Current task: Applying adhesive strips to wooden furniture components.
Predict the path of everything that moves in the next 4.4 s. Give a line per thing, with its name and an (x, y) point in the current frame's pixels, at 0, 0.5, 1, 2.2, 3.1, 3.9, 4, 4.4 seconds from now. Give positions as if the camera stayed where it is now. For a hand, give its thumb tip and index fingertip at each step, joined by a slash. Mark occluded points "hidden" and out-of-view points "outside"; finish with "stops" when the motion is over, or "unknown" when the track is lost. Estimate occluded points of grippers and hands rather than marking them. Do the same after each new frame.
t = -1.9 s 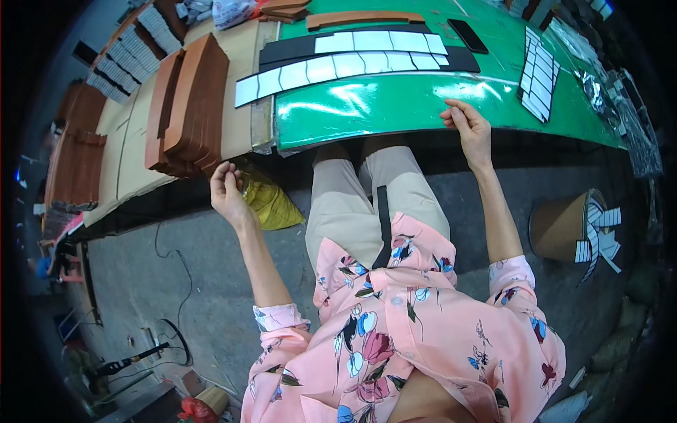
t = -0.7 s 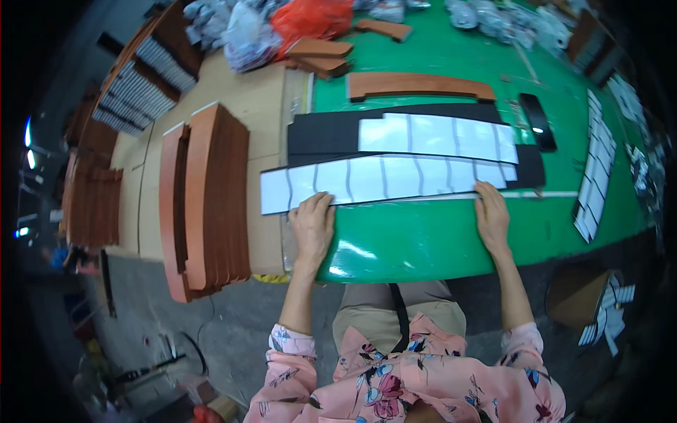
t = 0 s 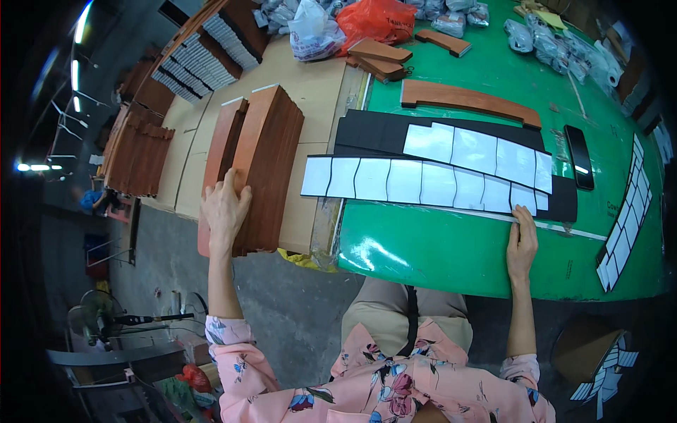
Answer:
curved wooden furniture foot: (249, 160) (376, 191) (452, 247) (475, 258) (473, 257) (454, 248) (447, 246) (445, 248)
small black adhesive pad: hidden hidden hidden hidden hidden (476, 123) (484, 138) (551, 253)
left hand: (245, 190)/(230, 172) (366, 249)/(346, 227) (405, 292)/(409, 271) (416, 255)/(404, 234) (419, 256)/(409, 235) (387, 242)/(387, 229) (378, 238)/(378, 226) (362, 245)/(354, 229)
right hand: (518, 224)/(515, 213) (416, 256)/(422, 228) (454, 287)/(466, 241) (429, 132)/(427, 125) (427, 121)/(428, 123) (481, 117)/(468, 122) (490, 133)/(477, 137) (554, 250)/(545, 245)

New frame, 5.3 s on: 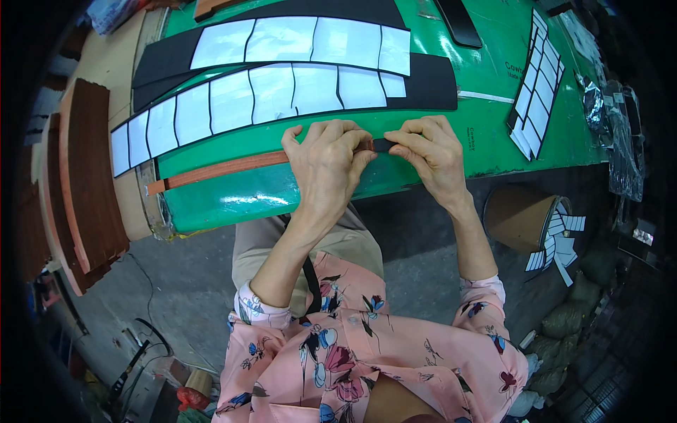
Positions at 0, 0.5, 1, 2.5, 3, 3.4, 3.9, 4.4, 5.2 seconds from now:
curved wooden furniture foot: (275, 158) (273, 158) (276, 158) (279, 157) (278, 154) (266, 155) (301, 148) (316, 149) (319, 145)
small black adhesive pad: (385, 145) (382, 144) (383, 145) (394, 146) (416, 139) (434, 134) stops
left hand: (369, 154)/(364, 140) (369, 153)/(365, 143) (373, 154)/(368, 136) (372, 151)/(374, 138) (370, 155)/(384, 140) (324, 172)/(339, 148) (191, 177)/(177, 164) (201, 181)/(180, 170) (204, 178)/(187, 167)
right hand: (392, 151)/(392, 134) (391, 150)/(390, 132) (389, 152)/(389, 133) (405, 151)/(407, 136) (400, 157)/(395, 136) (395, 154)/(394, 132) (428, 137)/(426, 119) (400, 114)/(397, 99) (402, 114)/(406, 101)

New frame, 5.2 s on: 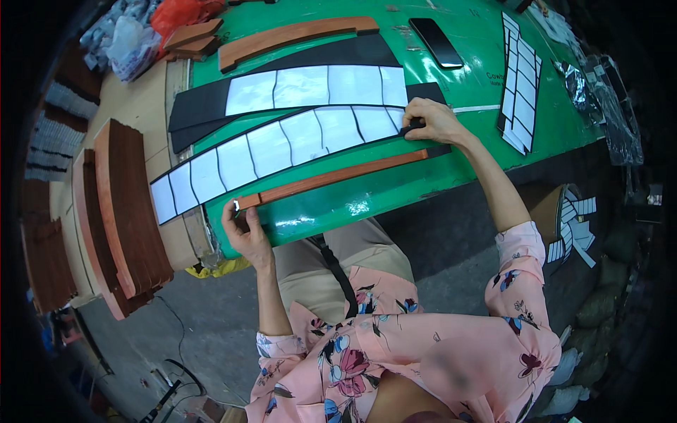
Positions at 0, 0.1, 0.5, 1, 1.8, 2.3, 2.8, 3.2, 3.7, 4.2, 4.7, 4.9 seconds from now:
curved wooden furniture foot: (345, 173) (346, 173) (342, 174) (349, 181) (332, 184) (328, 185) (326, 186) (325, 187) (340, 181) (350, 176) (362, 173) (361, 169)
small black adhesive pad: (439, 151) (439, 151) (439, 151) (439, 151) (439, 151) (439, 151) (439, 151) (439, 151) (439, 151) (439, 151) (444, 141) (447, 138)
small black adhesive pad: (413, 126) (420, 123) (420, 104) (300, 194) (295, 201) (290, 203) (289, 205) (291, 203) (287, 204) (283, 205) (280, 210) (276, 202)
left hand: (250, 208)/(233, 200) (252, 206)/(235, 198) (254, 206)/(238, 197) (285, 214)/(268, 199) stops
right hand: (409, 138)/(411, 127) (411, 136)/(413, 127) (405, 118)/(415, 109) (295, 213)/(292, 190) (286, 219)/(287, 198) (284, 218)/(284, 198) (284, 218)/(284, 199) (285, 220)/(283, 198) (306, 217)/(286, 205) (378, 170)/(374, 145) (451, 152)/(456, 130) (457, 143)/(459, 127)

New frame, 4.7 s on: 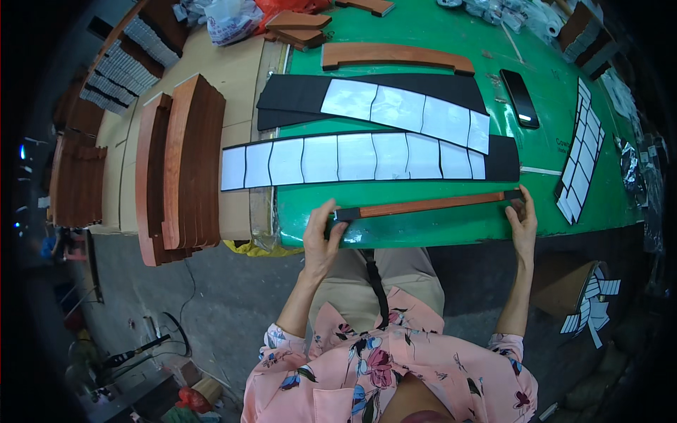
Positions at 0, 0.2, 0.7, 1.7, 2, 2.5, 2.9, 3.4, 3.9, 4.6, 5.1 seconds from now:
curved wooden furniture foot: (436, 203) (436, 200) (436, 208) (412, 62) (406, 51) (399, 48) stops
curved wooden furniture foot: (144, 174) (144, 174) (144, 174) (144, 174) (144, 174) (144, 174) (146, 169) (203, 168) (417, 204) (430, 211) (429, 215)
small black adhesive pad: (512, 195) (515, 193) (516, 213) hidden hidden hidden hidden hidden hidden hidden hidden
small black adhesive pad: (348, 214) (346, 205) (345, 230) hidden hidden hidden hidden hidden hidden hidden hidden
left hand: (341, 219)/(335, 203) (341, 214)/(336, 196) (335, 231)/(331, 205) (328, 58)/(327, 52) (321, 54)/(317, 48) (323, 70)/(317, 52) (151, 186)/(135, 175) (223, 207)/(213, 178) (359, 236)/(347, 213) (352, 208)/(347, 190) (347, 211)/(342, 194)
right hand: (511, 206)/(521, 186) (518, 198)/(523, 183) (530, 203)/(524, 197) (489, 88)/(488, 81) (479, 63)/(476, 56) (495, 76)/(492, 69) (496, 121)/(489, 115) (409, 208)/(404, 184) (424, 218)/(421, 194) (451, 155)/(448, 144) (480, 137)/(481, 123)

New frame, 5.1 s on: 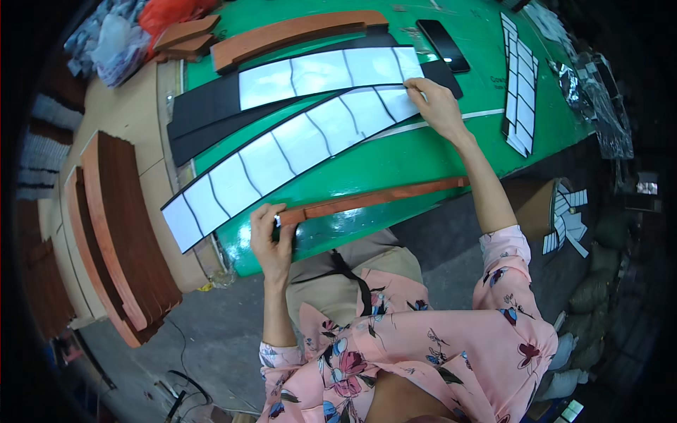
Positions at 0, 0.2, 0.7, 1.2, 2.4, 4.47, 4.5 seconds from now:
black foam pad sheet, half covered in white backing: (304, 76) (304, 76) (288, 87) (299, 66) stops
long black foam pad sheet with white backing: (311, 135) (311, 139) (300, 143) (306, 151) stops
small black adhesive pad: hidden hidden hidden hidden (439, 126) (353, 265) (354, 261)
left hand: (292, 220)/(281, 205) (290, 221)/(278, 208) (292, 213)/(275, 197) (296, 215)/(279, 203) (291, 210)/(278, 198) (341, 269)/(325, 252) (330, 269)/(310, 247)
right hand: (409, 98)/(407, 82) (416, 127)/(412, 113) (410, 104)/(405, 93) (425, 60)/(418, 52) (443, 124)/(437, 116) (361, 265)/(356, 252) (362, 263)/(356, 249)

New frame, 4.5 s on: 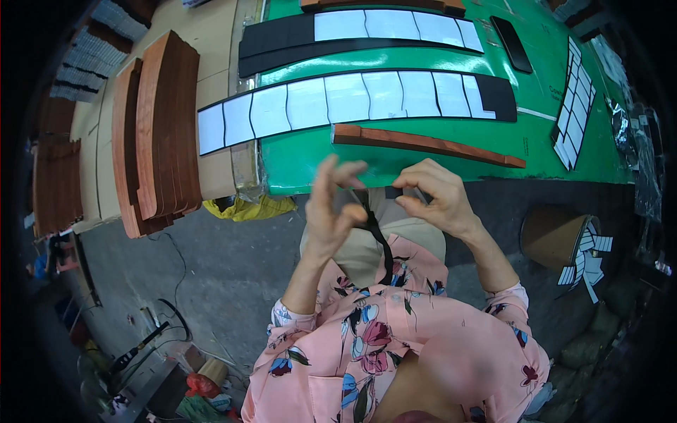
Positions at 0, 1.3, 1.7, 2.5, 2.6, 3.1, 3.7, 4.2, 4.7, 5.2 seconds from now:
curved wooden furniture foot: (436, 144) (447, 152) (448, 152) (444, 155) (446, 153) (446, 151) (432, 158) stops
black foam pad sheet, half covered in white backing: (374, 25) (374, 25) (374, 25) (374, 25) (374, 25) (374, 25) (374, 25) (361, 20) stops
small black adhesive pad: (395, 192) hidden (355, 151) stops
left hand: (368, 195)/(355, 167) (358, 161)/(349, 147) (357, 161)/(348, 146) (348, 166)/(349, 152) (352, 162)/(351, 149) (352, 160)/(350, 147) (319, 136)/(304, 109) (288, 62)/(291, 50) stops

